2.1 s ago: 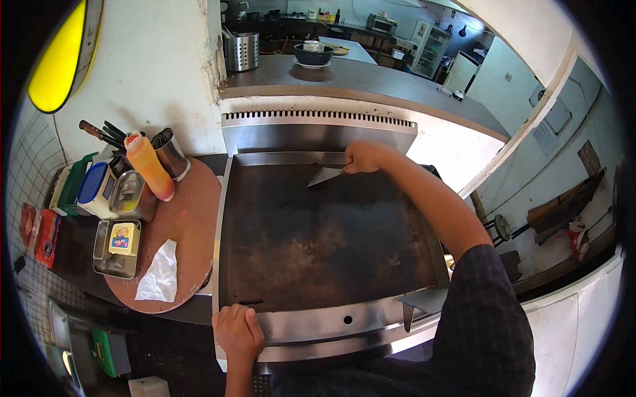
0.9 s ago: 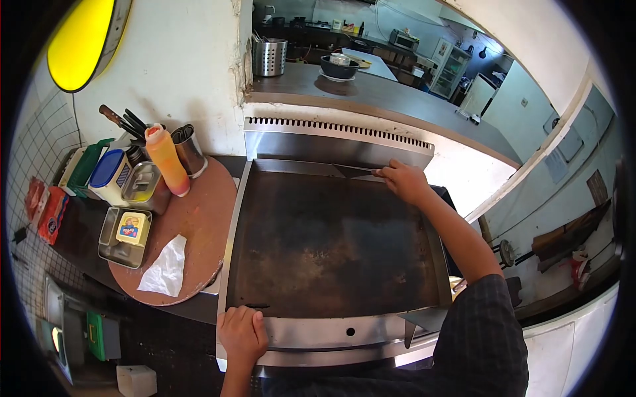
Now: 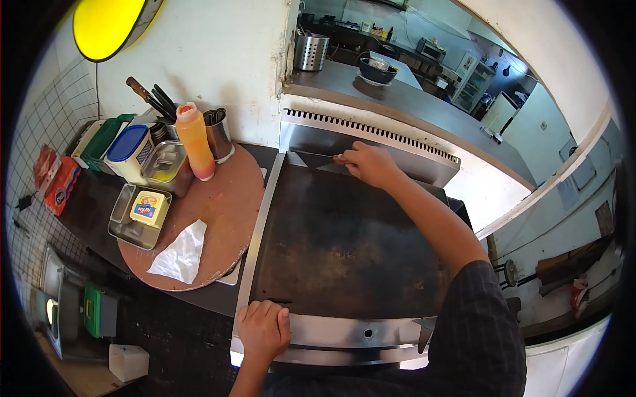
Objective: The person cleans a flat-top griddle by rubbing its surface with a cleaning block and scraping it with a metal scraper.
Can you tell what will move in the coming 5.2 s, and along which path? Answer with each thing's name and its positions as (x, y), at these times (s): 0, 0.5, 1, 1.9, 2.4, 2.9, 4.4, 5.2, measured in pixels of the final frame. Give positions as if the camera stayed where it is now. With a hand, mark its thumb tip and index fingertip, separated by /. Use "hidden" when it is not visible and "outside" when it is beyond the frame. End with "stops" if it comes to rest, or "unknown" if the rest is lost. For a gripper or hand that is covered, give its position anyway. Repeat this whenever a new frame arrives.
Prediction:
metal scraper with wooden handle: (327, 157) (406, 195) (358, 178) (363, 179) (316, 159) (295, 157) (288, 167) (269, 310)
right hand: (352, 166)/(347, 160) (417, 194)/(421, 196) (372, 176)/(376, 177) (375, 176)/(381, 177) (323, 155)/(329, 152) (300, 157)/(301, 151) (291, 171)/(290, 164) (281, 332)/(271, 320)

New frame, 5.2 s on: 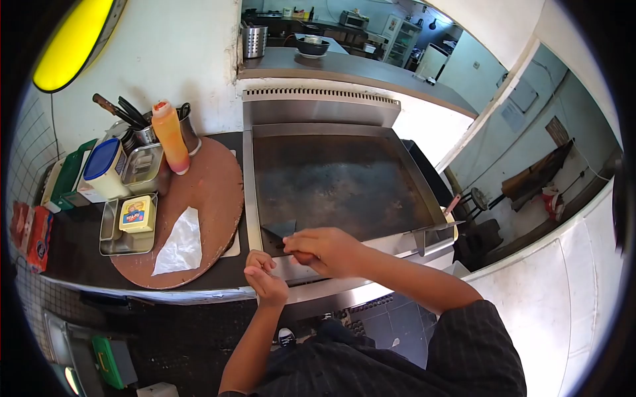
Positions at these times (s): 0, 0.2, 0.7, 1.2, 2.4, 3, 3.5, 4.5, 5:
metal scraper with wooden handle: (286, 241) (291, 255) (303, 238) (300, 265) (327, 235) (345, 217) (316, 219) (441, 203) (437, 214)
right hand: (302, 259)/(291, 249) (309, 279)/(298, 269) (323, 258)/(312, 247) (318, 287)/(305, 280) (347, 245)/(345, 230) (367, 189)/(365, 192) (326, 182)/(325, 184) (461, 194)/(459, 196) (447, 215)/(449, 220)

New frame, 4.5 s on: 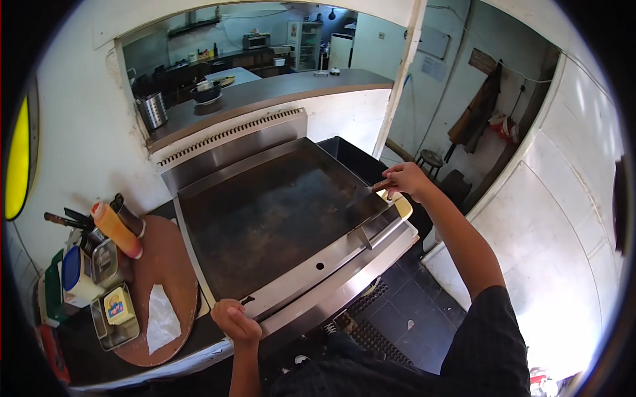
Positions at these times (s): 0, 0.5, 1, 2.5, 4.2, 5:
metal scraper with wooden handle: (368, 192) (371, 203) (347, 185) (336, 173) stops
left hand: (235, 307)/(243, 313) (322, 278)/(317, 282) (320, 266)/(318, 267) (323, 260)/(316, 259) (324, 259)/(316, 258) unknown
right hand: (384, 174)/(384, 177) (381, 199)/(387, 202) (359, 183)/(365, 185) (346, 174)/(351, 175) (343, 168)/(350, 164) (341, 166)/(349, 163)

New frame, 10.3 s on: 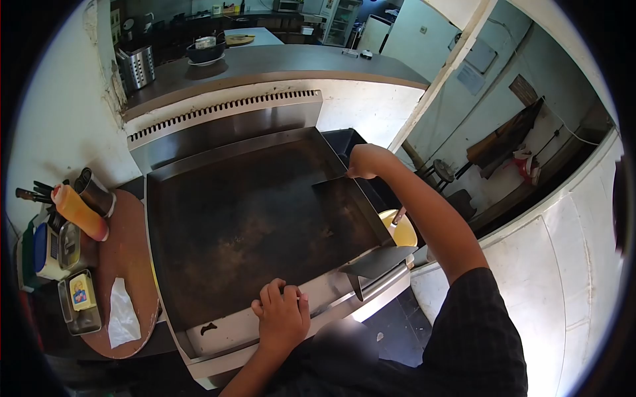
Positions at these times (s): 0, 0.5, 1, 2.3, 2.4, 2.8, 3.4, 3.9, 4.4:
metal scraper with wooden handle: (340, 178) (336, 174) (338, 177) (334, 173) (338, 176) (340, 176) (333, 173) stops

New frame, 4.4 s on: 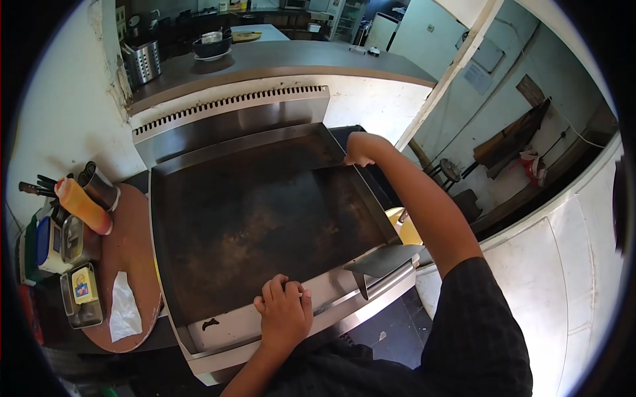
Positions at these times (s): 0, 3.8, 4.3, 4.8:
right hand: (356, 166)/(361, 164) (345, 165)/(362, 165) (340, 163)/(359, 164) (340, 162)/(353, 166)

